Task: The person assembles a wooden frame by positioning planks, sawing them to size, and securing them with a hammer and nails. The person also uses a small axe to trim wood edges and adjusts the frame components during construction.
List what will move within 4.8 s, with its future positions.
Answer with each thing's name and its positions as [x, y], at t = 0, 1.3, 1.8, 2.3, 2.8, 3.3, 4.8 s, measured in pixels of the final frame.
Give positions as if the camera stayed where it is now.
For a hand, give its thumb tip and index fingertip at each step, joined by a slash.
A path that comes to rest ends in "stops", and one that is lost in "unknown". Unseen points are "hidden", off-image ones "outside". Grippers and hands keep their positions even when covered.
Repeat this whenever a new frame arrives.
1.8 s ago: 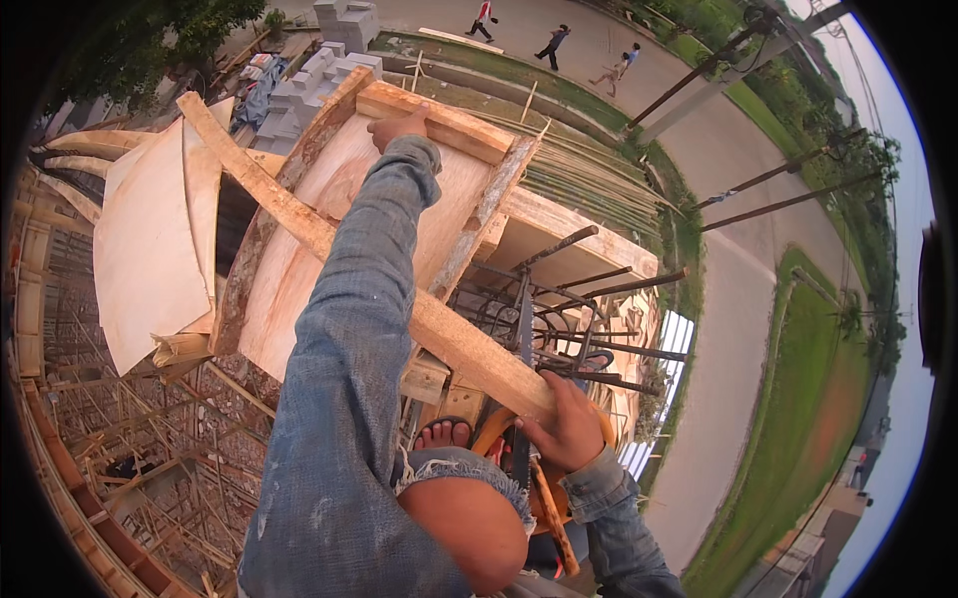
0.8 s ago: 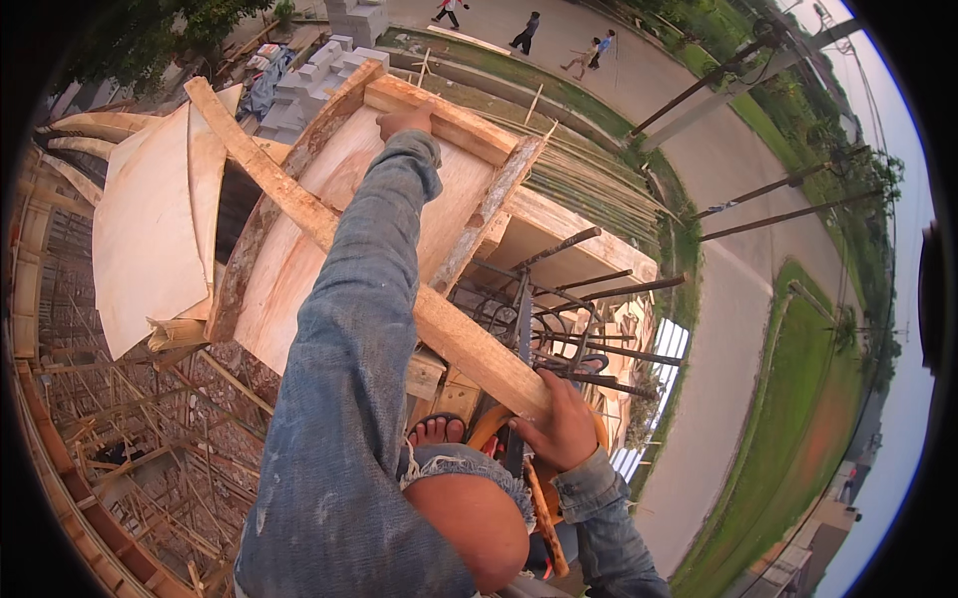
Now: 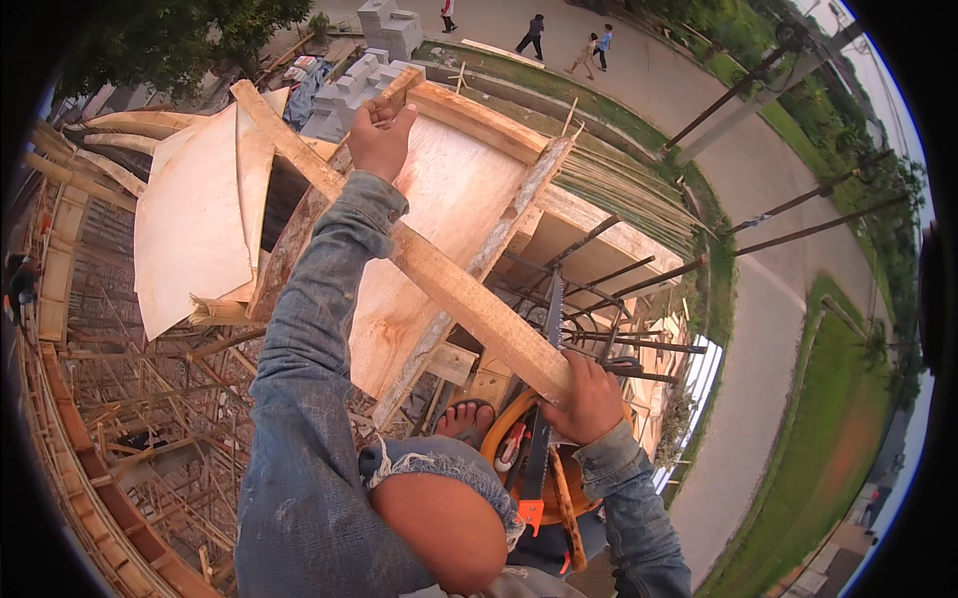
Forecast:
long wooden plank with bark edge: [419, 262] [282, 319] [219, 232] [455, 224] [480, 364] [559, 292] [532, 364]
left hand: [412, 107]/[383, 102] [217, 229]/[219, 232] [176, 166]/[169, 164] [378, 255]/[397, 196] [434, 424]/[395, 384] [423, 373]/[406, 336] [326, 312]/[349, 305]
right hand: [544, 404]/[569, 351] [396, 423]/[392, 370] [408, 391]/[403, 328] [827, 357]/[897, 309] [665, 521]/[675, 498] [669, 507]/[682, 488] [687, 455]/[699, 427]

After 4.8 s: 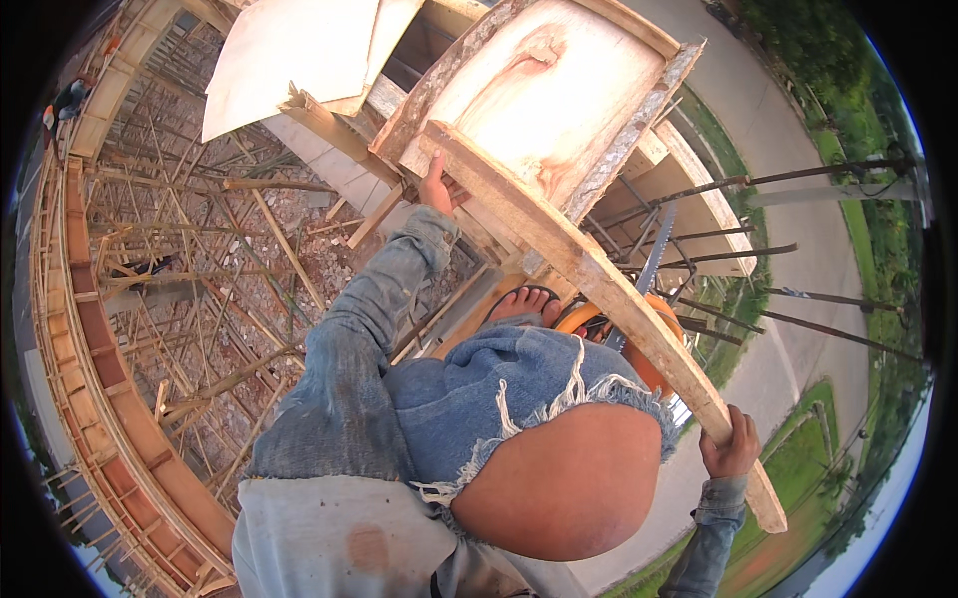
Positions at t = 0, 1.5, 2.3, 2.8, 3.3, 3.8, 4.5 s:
long wooden plank with bark edge: [606, 284] [607, 280] [608, 302] [598, 329] [571, 345] [574, 337] [586, 318]
left hand: [432, 152]/[447, 161] [410, 163]/[376, 158] [377, 153]/[365, 138] [368, 155]/[358, 140] [361, 161]/[350, 148] [362, 160]/[349, 146] [375, 149]/[356, 142]
right hand: [708, 430]/[729, 407] [726, 412]/[742, 382] [711, 412]/[727, 383] [698, 432]/[714, 400] [693, 450]/[711, 416] [696, 437]/[711, 403] [696, 425]/[711, 386]

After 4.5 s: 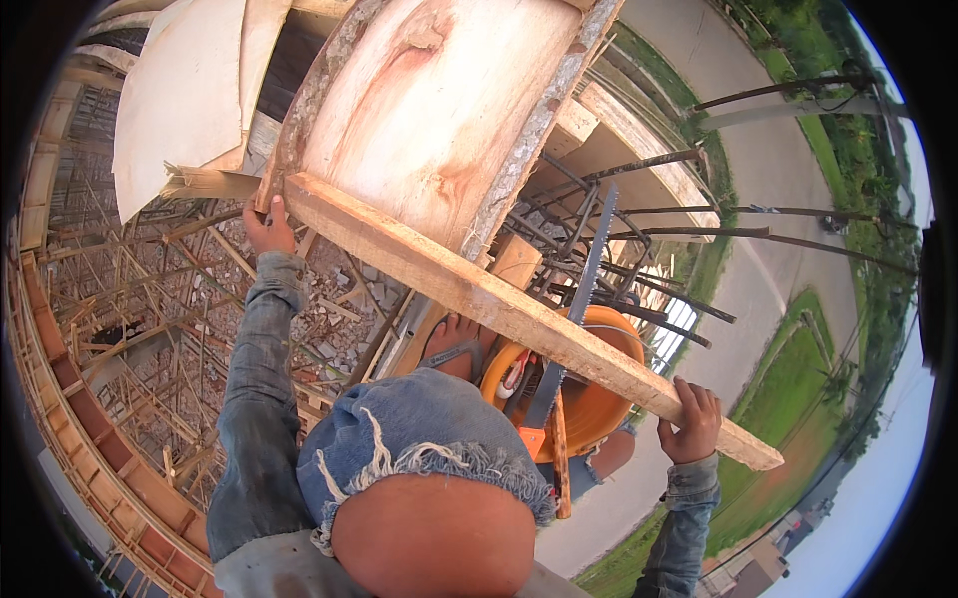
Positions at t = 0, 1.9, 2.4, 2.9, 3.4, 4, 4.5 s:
long wooden plank with bark edge: [531, 323] [530, 267] [534, 259] [538, 250] [536, 254] [538, 257] [545, 262]
left hand: [272, 194]/[255, 190] [339, 227]/[350, 227] [461, 268]/[460, 258] [458, 261]/[461, 259] [455, 259]/[461, 261] [453, 265]/[460, 267] [451, 267]/[468, 267]
right hand: [667, 417]/[678, 378] [673, 399]/[687, 362] [674, 389]/[675, 345] [665, 385]/[675, 341] [667, 386]/[677, 340] [674, 393]/[679, 342] [677, 397]/[680, 353]

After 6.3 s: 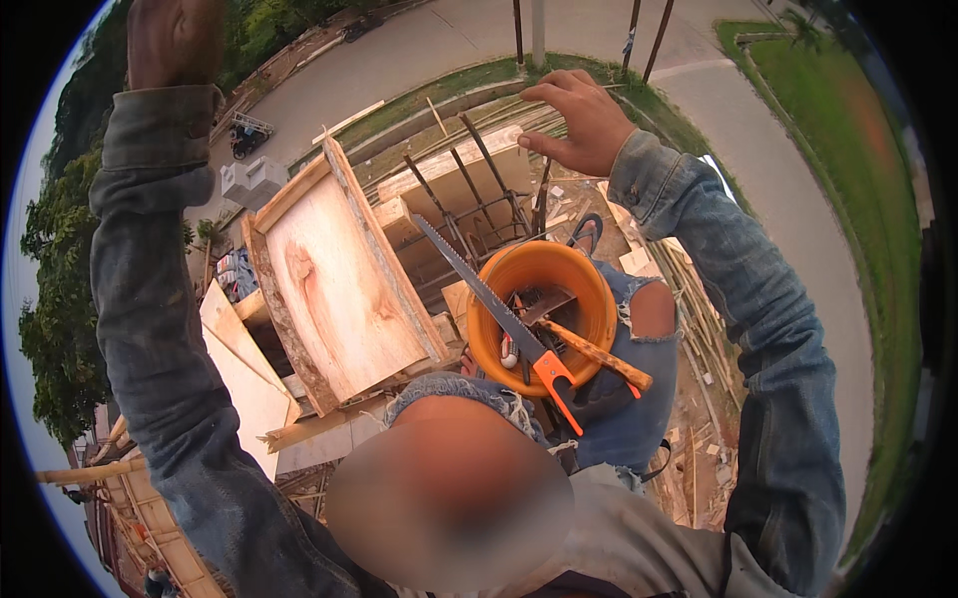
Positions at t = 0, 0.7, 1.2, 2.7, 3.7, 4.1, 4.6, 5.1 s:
long wooden plank with bark edge: hidden [364, 138] [391, 165] [368, 185] [362, 188] [349, 207] [381, 218] [388, 200]
hand saw with orange handle: [516, 332] [516, 332] [516, 332] [554, 310] [605, 183] [593, 175] [603, 169] [540, 201]
left hand: outside [411, 136]/[400, 98] [442, 150]/[418, 117] [448, 147]/[418, 121] [461, 136]/[432, 119] [466, 130]/[436, 113] [459, 144]/[427, 135] [442, 150]/[412, 142]
right hand: [525, 137]/[527, 95] [604, 250]/[604, 219] [587, 355]/[582, 328] [609, 419]/[614, 373] [659, 339]/[682, 266] [653, 333]/[670, 260] [655, 325]/[671, 259] [629, 306]/[622, 245]

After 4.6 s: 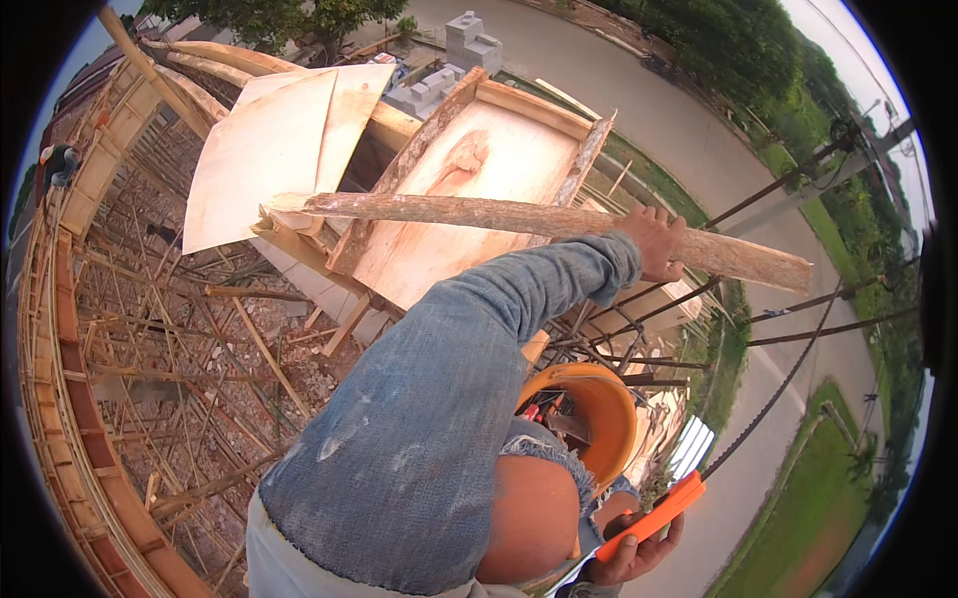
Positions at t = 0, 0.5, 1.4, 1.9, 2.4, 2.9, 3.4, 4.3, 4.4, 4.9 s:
long wooden plank with bark edge: [561, 223] [585, 224] [580, 220] [575, 219] [572, 217] [567, 214] [565, 218] [558, 217] [560, 217] [609, 220]
hand saw with orange handle: [741, 437] [703, 401] [680, 410] [674, 397] [668, 387] [676, 367] [680, 328] [676, 316] [676, 381] [692, 407]
left hand: [673, 266]/[663, 228] [660, 252]/[651, 217] [655, 246]/[645, 211] [654, 244]/[645, 215] [656, 242]/[641, 213] [660, 230]/[611, 229] [657, 232]/[608, 230] [621, 248]/[611, 219] [627, 246]/[613, 221] [614, 240]/[609, 211]
right hand: [632, 537]/[679, 507] [643, 516]/[672, 467] [627, 525]/[665, 494] [624, 513]/[655, 484] [619, 490]/[653, 464] [618, 467]/[655, 437] [634, 422]/[667, 387] [628, 415]/[662, 378] [611, 505]/[648, 475] [594, 517]/[636, 487]

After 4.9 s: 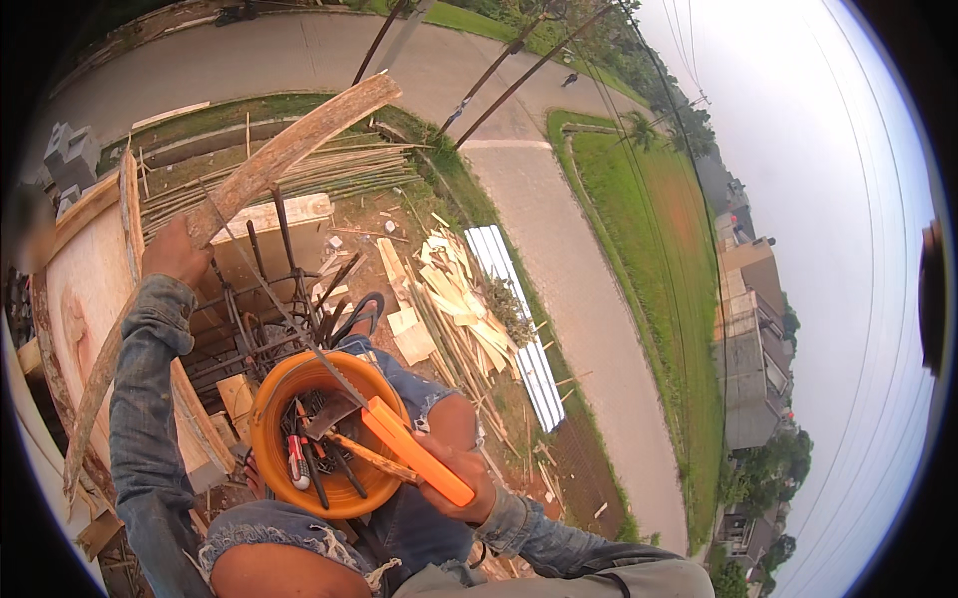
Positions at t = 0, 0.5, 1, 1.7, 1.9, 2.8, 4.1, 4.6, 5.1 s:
long wooden plank with bark edge: [187, 236] [186, 231] [178, 241] [173, 241] [171, 238] [159, 256] [158, 265] [149, 268] [149, 274]
hand saw with orange handle: [332, 368] [331, 371] [309, 347] [327, 368] [267, 303] [308, 333] [354, 365] [323, 343] [289, 297]
left hand: [203, 247]/[182, 228] [198, 242]/[183, 207] [203, 244]/[190, 212] [198, 247]/[184, 212] [196, 238]/[184, 207] [207, 238]/[193, 217] [218, 231]/[207, 206] [210, 226]/[200, 202] [212, 231]/[201, 210]
right hand: [423, 474]/[413, 429] [403, 460]/[394, 408] [379, 432]/[365, 379] [410, 457]/[400, 412] [338, 411]/[324, 346] [382, 423]/[364, 369] [421, 469]/[415, 421] [402, 452]/[391, 394] [354, 395]/[341, 330]

